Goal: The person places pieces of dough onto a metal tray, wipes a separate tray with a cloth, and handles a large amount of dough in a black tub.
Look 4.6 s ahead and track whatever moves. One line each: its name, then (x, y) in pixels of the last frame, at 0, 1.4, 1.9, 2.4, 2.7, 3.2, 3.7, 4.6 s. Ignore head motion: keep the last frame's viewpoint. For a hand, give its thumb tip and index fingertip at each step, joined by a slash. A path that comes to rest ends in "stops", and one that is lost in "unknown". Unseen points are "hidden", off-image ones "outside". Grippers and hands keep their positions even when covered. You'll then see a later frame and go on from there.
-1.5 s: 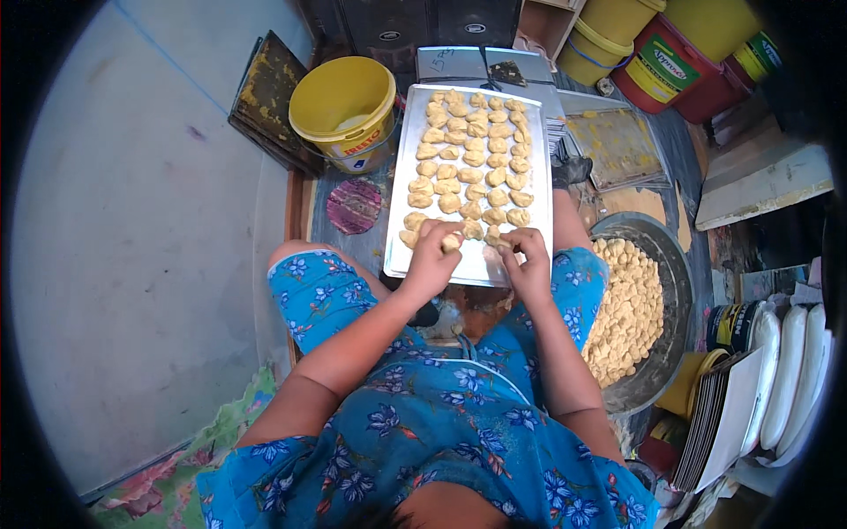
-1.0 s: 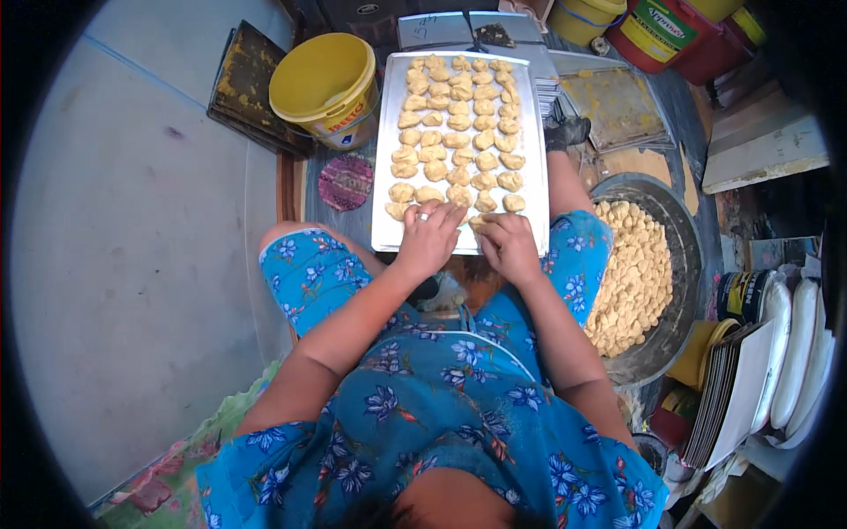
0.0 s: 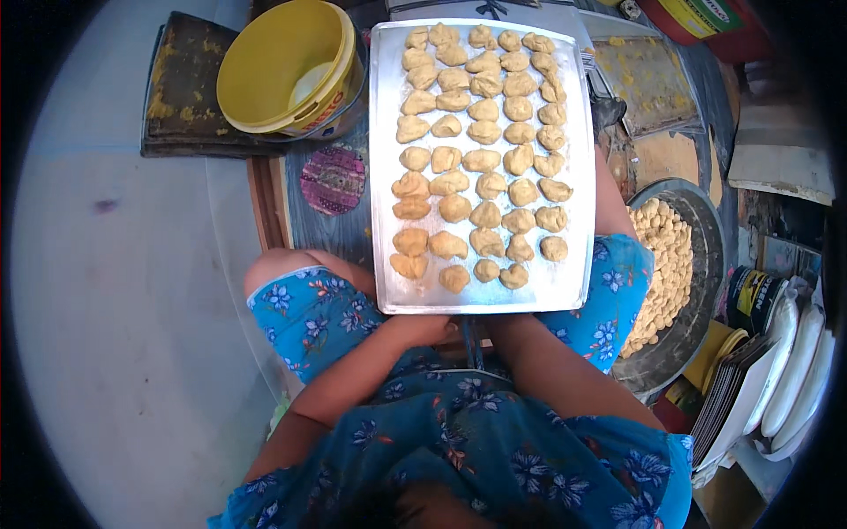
left hand: (454, 326)/(458, 303) (451, 311)/(451, 292) (454, 307)/(453, 288) (453, 306)/(452, 286) (454, 304)/(454, 283) (472, 347)/(477, 331) (435, 249)/(432, 217) (279, 178)/(284, 171)
right hand: (473, 307)/(471, 300) (556, 248)/(557, 236) (553, 233)/(554, 210) (549, 186)/(550, 162) (555, 151)/(558, 124) (557, 80)/(563, 68) (607, 136)/(611, 128) (619, 132)/(616, 135)

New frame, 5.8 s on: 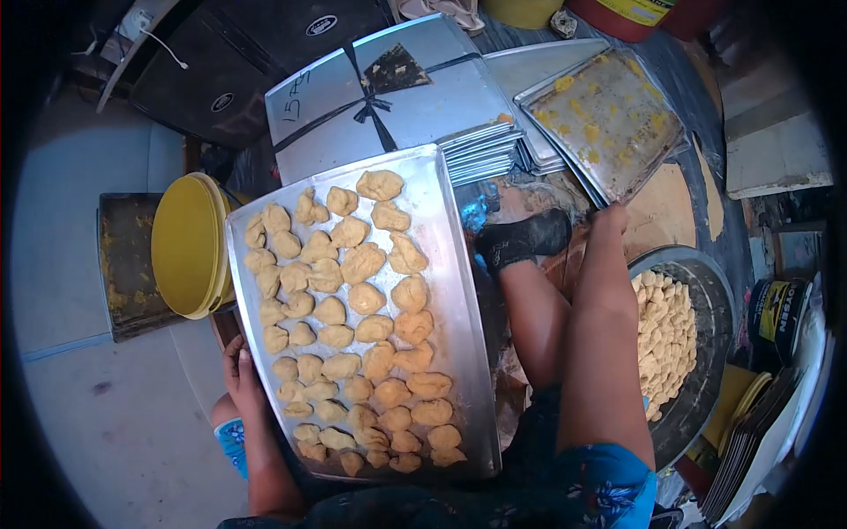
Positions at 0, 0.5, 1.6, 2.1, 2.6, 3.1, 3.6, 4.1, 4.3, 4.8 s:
dirty baking tray with yellow residue: (606, 124) (629, 97) (97, 440) (119, 366) (151, 318) (148, 286) stops
clean empty metal baking tray: (576, 169) (576, 169) (576, 169) (576, 169) (576, 169) (576, 169) (576, 169) (576, 169) (576, 169) (602, 122)
left hand: (241, 350)/(240, 336) (247, 374)/(243, 356) unknown
right hand: (620, 191)/(618, 192) (710, 148)/(706, 138) (255, 528)/(241, 490) (275, 503)/(265, 477) (270, 487)/(265, 467) (333, 473)/(333, 451) (598, 206)/(597, 163) (604, 190)/(634, 180) (696, 228)/(722, 178) (587, 195)/(590, 194)

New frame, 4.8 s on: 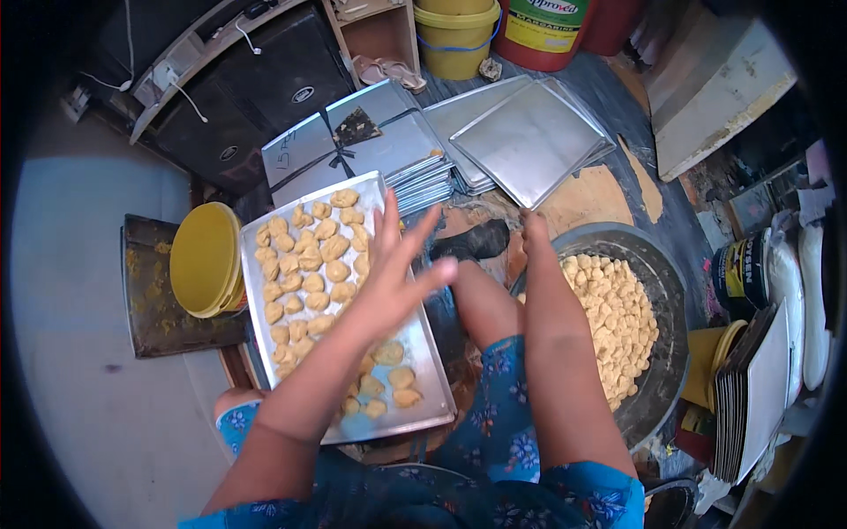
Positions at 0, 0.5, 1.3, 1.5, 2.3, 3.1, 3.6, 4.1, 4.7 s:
clean empty metal baking tray: (528, 143) (533, 136) (523, 79) (290, 121) (149, 508) (171, 429) (153, 438) (142, 495) outside
round pink cloth: (263, 353) (263, 353) (263, 353) (263, 353) (263, 353) (326, 317) (276, 330) (186, 346) (118, 489)
left hand: (450, 267)/(432, 206) (342, 350)/(347, 311) (298, 443)/(260, 401) (263, 431)/(189, 415) outside outside outside (151, 513)/(154, 501) outside/(185, 526)
right hand: (521, 205)/(527, 204) (551, 178)/(546, 181) (667, 141)/(656, 137) (425, 254)/(404, 219) (190, 338)/(197, 326) (334, 337)/(333, 340) (272, 323)/(273, 327) (211, 351)/(215, 344) (145, 488)/(120, 479)

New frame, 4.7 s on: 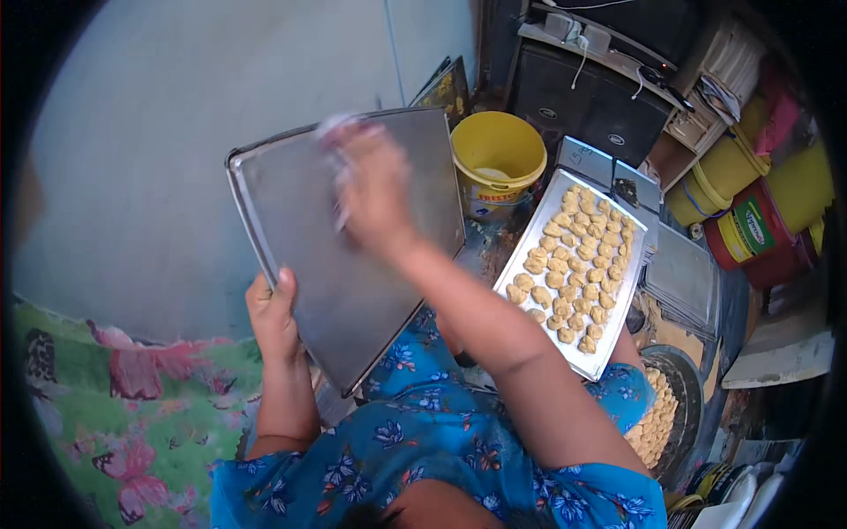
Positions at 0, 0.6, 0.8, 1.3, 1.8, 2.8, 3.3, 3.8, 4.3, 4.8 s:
clean empty metal baking tray: (347, 245) (353, 216) (356, 209) (409, 175) (385, 162) (584, 269) (566, 270) (583, 263) (572, 270) (577, 267)
round pink cloth: (344, 145) (365, 273) (419, 227) (555, 218) (594, 223) (614, 362) (617, 358) (532, 288) (565, 211) (570, 251)
left hand: (279, 268)/(295, 264) (261, 245)/(275, 232) (251, 251)/(264, 238) (244, 221)/(264, 195) (219, 235)/(235, 204) (537, 285)/(532, 262) (491, 277)/(486, 275) (506, 269)/(500, 271) (507, 283)/(493, 288) (513, 280)/(498, 283)
right hand: (336, 189)/(326, 149) (391, 283)/(380, 252) (430, 253)/(428, 230) (570, 202)/(578, 176) (604, 204)/(610, 190) (619, 328)/(619, 317) (631, 323)/(638, 314) (523, 290)/(524, 266) (564, 214)/(563, 200) (573, 252)/(569, 235)

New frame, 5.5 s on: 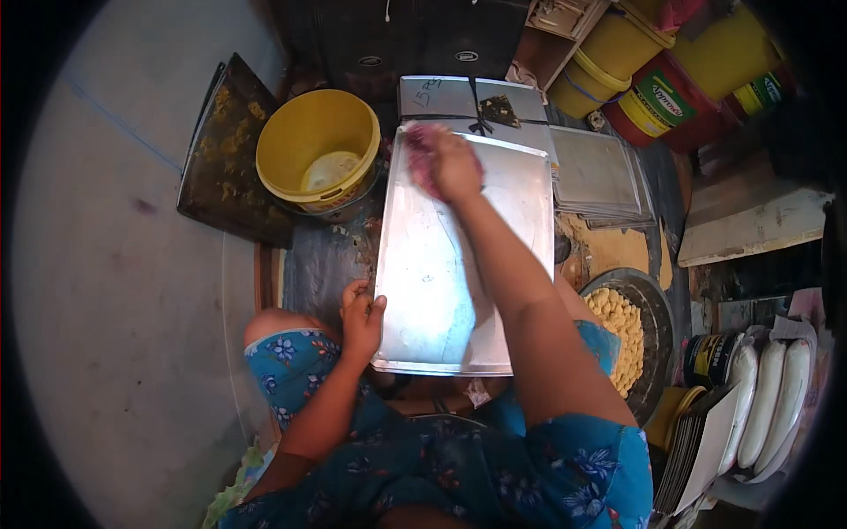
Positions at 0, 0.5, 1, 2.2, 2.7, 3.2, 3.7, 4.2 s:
round pink cloth: (434, 159) (515, 193) (507, 172) (492, 259) (515, 267) (514, 295) (404, 343) (583, 294)
left hand: (381, 298)/(373, 308) (377, 294)/(367, 307) (378, 297)/(370, 306) (376, 287)/(370, 295) (383, 282)/(377, 289) (384, 283)/(375, 290) (365, 274)/(372, 267) (386, 268)/(374, 263)
right hand: (431, 155)/(431, 132) (520, 200)/(523, 193) (509, 162)/(516, 145) (488, 260)/(491, 239) (518, 256)/(517, 240) (521, 282)/(520, 263) (403, 343)/(389, 316) (594, 288)/(591, 280)

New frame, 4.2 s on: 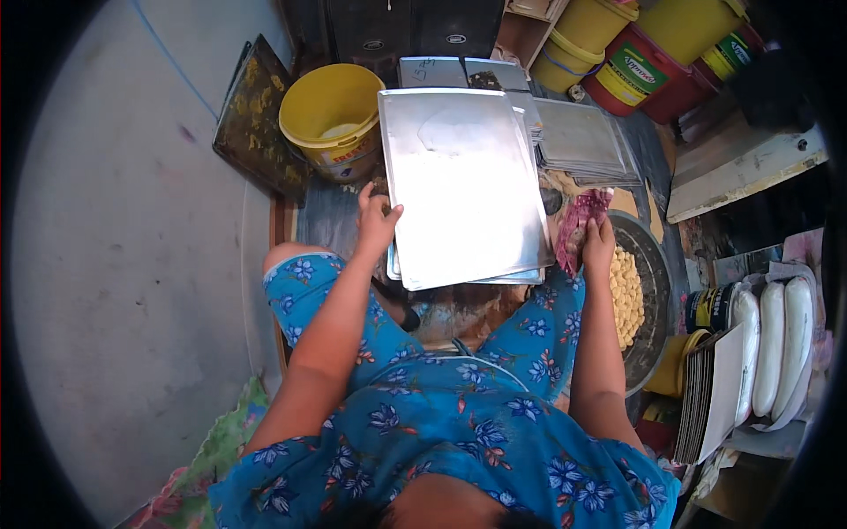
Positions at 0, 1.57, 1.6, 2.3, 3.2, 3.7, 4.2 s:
clean empty metal baking tray: (463, 188) (462, 181) (463, 179) (534, 138) (527, 166) (458, 186) (463, 192)
round pink cloth: (580, 225) (462, 323) stops
left hand: (399, 205)/(388, 202) (403, 228)/(390, 225) (404, 225)/(393, 222) (512, 177)/(515, 150) (486, 250)/(477, 211) (381, 241)/(374, 230) (373, 243)/(362, 233)
right hand: (589, 218)/(586, 212) (485, 288)/(480, 270) (500, 268)/(499, 249) (557, 167)/(570, 152) (573, 209)/(569, 205) (519, 208)/(534, 198) (525, 221)/(538, 206)

